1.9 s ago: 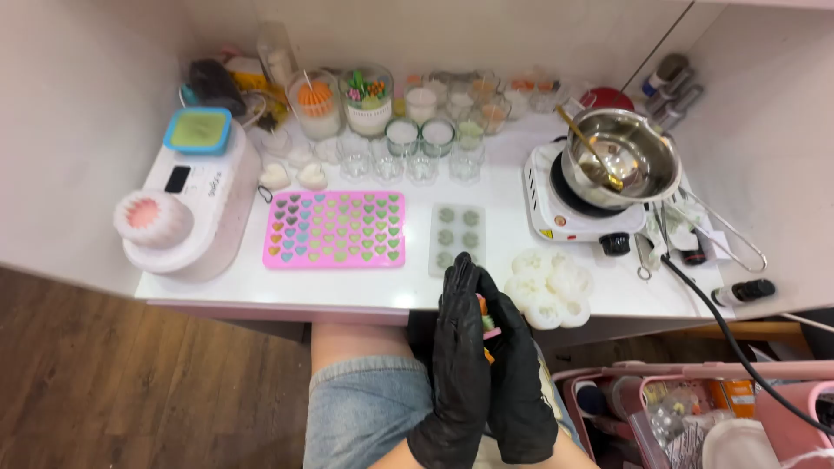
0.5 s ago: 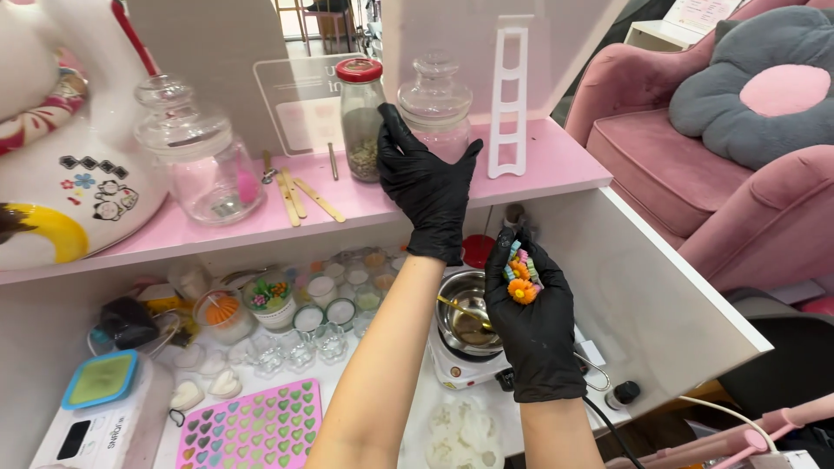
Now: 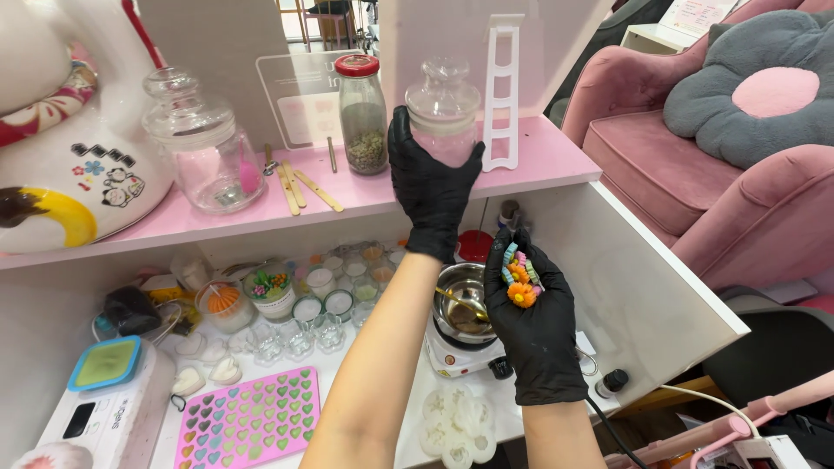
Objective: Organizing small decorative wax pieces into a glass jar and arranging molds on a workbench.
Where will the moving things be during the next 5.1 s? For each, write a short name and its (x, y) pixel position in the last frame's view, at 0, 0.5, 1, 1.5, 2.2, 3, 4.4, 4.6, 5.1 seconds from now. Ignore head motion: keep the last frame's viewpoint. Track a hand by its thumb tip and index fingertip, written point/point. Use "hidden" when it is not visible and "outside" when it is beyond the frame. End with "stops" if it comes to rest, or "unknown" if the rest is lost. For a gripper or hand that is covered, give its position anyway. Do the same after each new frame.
colorful wax flower pieces: (521, 279) (494, 328) (431, 387) (416, 391) (400, 394) (317, 415) (313, 446) (362, 394) (440, 166)
clear glass jar: (443, 134) (355, 319) (325, 467) (329, 434) (322, 413) (299, 423) (315, 428) (361, 373) (442, 141)
glass jar lid with knob: (443, 91) (349, 273) (322, 445) (329, 416) (311, 425) (246, 439) outside outside hidden
left hand: (480, 147)/(401, 109) (404, 335)/(287, 272) outside/(271, 429) (363, 454)/(282, 408) (349, 423)/(297, 386) (202, 462)/(230, 407) outside/(152, 466) outside unknown
right hand: (534, 252)/(527, 233) (501, 301)/(483, 275) (428, 360)/(413, 344) (409, 366)/(397, 351) (398, 372)/(382, 354) (338, 372)/(324, 362) outside/(353, 435) (370, 407)/(395, 360) (425, 136)/(466, 97)

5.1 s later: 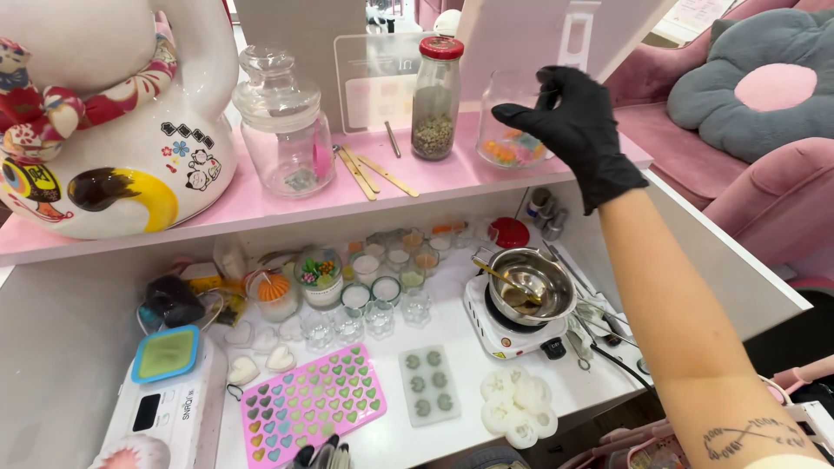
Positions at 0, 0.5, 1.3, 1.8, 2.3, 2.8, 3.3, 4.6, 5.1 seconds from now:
clear glass jar: (516, 122) (515, 146) stops
glass jar lid with knob: hidden hidden (365, 382) (390, 436) (385, 436) (392, 441) (405, 438) (396, 432) (393, 429)
right hand: (503, 116)/(544, 76) (532, 133)/(552, 112) (435, 436)/(432, 366) (431, 441)/(422, 405) outside/(412, 447) outside/(404, 439) outside/(410, 445) (404, 460)/(394, 420) (399, 457)/(394, 419)

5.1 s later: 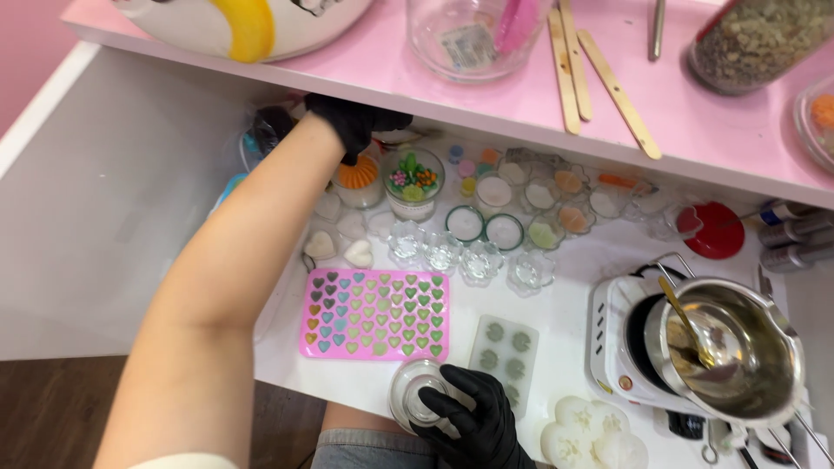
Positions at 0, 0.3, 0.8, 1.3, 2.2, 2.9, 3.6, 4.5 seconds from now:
white candle in small glass: (493, 194) (493, 194) (504, 190) (476, 187) (467, 201) stops
green-rimmed glass tealight: (464, 224) (464, 224) (464, 224) (464, 224) (464, 224) (464, 224) (473, 226) (503, 202)
left hand: (428, 85)/(427, 42) (429, 122)/(426, 96) (492, 208)/(510, 164) (461, 199)/(481, 162) (362, 167)/(355, 153) (462, 224)/(493, 201) (451, 237)/(484, 200) (486, 215)/(504, 180)

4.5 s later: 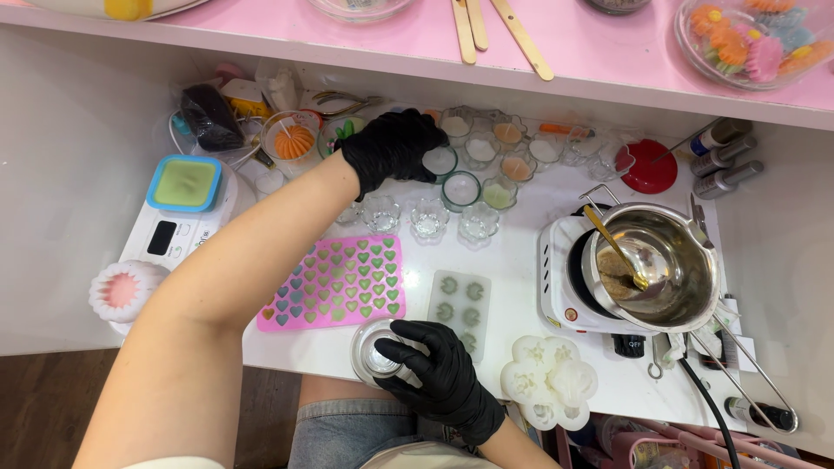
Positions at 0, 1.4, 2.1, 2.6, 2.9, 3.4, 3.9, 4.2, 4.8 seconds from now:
succulent candle in glass: (339, 135) (339, 135) (339, 135) (339, 135) (339, 135) (339, 135) (339, 135) (339, 135) (355, 142)
white candle in small glass: (401, 165) (401, 165) (401, 165) hidden hidden hidden (408, 143) stops
flower-shaped glass with white wax: (455, 126) (453, 125) (421, 147) (408, 192) (399, 193) (399, 186) stops
left hand: (432, 179)/(444, 142) (455, 119)/(460, 93) (412, 174)/(441, 129) (395, 195)/(424, 178) (407, 177)/(415, 172) (395, 190)/(418, 162) (403, 155)/(432, 118) (389, 174)/(409, 101) (344, 179)/(382, 91)

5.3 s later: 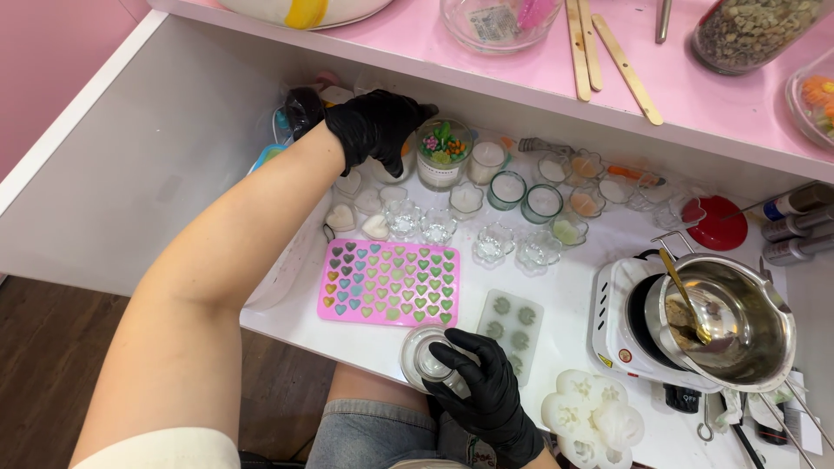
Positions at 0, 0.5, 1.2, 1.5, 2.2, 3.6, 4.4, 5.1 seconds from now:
orange cactus candle in glass: (395, 159) (398, 153) (398, 137) stops
white candle in small glass: (486, 160) (486, 160) (486, 160) (486, 160) (486, 160) (497, 162) (503, 155) (510, 148)
left hand: (391, 170)/(436, 107) (393, 174)/(433, 101) (395, 123)/(411, 101) (401, 122)/(418, 102) (396, 83)/(399, 74) (489, 177)/(509, 143) (500, 204)/(518, 169) (555, 171)/(567, 145)

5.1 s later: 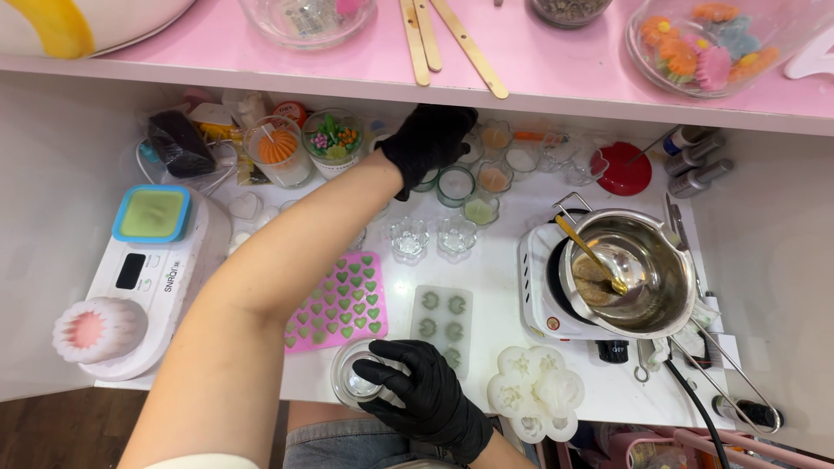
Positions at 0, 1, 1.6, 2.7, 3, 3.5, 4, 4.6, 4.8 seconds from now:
green-rimmed glass tealight: (455, 185) (462, 166) (462, 170) (462, 170) (462, 170) (462, 170) (462, 170) hidden hidden
flower-shaped glass with white wax: (468, 151) (468, 151) (468, 151) (492, 142) (501, 138) (411, 195) (410, 195) hidden hidden
left hand: (468, 150)/(474, 120) (456, 188)/(451, 154) (367, 210)/(388, 166) (499, 174)/(509, 124) (491, 169)/(509, 116) (397, 211)/(430, 182) (470, 181)/(497, 146) (560, 155)/(560, 138) (564, 141)/(552, 131)

